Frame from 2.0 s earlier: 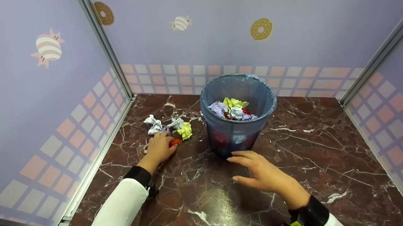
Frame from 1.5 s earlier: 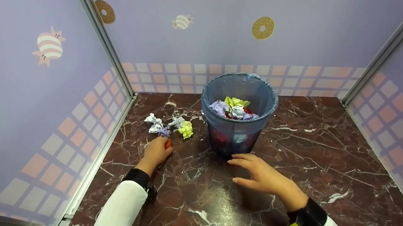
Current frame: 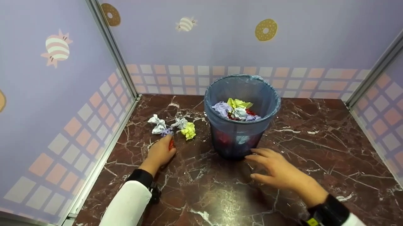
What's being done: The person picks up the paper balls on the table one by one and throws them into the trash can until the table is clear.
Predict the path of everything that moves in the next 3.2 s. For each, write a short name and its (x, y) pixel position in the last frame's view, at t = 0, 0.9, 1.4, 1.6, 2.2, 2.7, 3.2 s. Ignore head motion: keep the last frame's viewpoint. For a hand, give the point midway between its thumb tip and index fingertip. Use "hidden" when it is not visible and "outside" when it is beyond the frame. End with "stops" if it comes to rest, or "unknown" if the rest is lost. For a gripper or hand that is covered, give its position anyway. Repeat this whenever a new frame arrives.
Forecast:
red paper ball: (171, 144) (189, 85) (234, 70) (249, 73) (272, 77) (254, 107) (254, 107)
left hand: (171, 143) (189, 87) (232, 72) (247, 75) (270, 78) (275, 78) unknown
right hand: (247, 164) (320, 150) (334, 151) (334, 151) (332, 153) (330, 155) unknown

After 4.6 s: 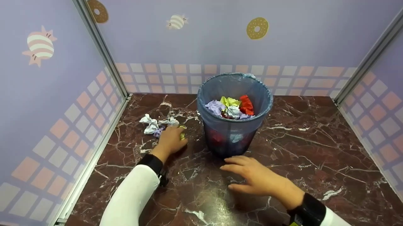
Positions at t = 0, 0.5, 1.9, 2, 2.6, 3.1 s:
yellow paper ball: (183, 133) (178, 141) hidden hidden (178, 99) hidden
left hand: (183, 133) (178, 139) (177, 144) (177, 143) (180, 101) unknown
right hand: (224, 174) (221, 177) (236, 171) (241, 170) (284, 154) unknown

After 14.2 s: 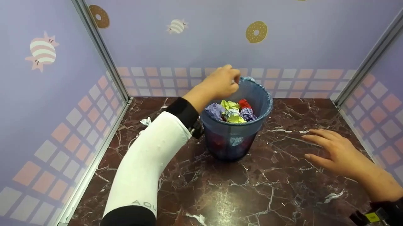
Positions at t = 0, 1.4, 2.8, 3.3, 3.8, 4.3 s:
pale blue-grey paper ball: (234, 82) (230, 113) stops
white paper ball: (146, 122) hidden (153, 133) (153, 131) (160, 99) hidden
left hand: (232, 83) (204, 67) (153, 131) (153, 130) (162, 100) unknown
right hand: (301, 144) (258, 155) (227, 180) (230, 177) (259, 158) unknown

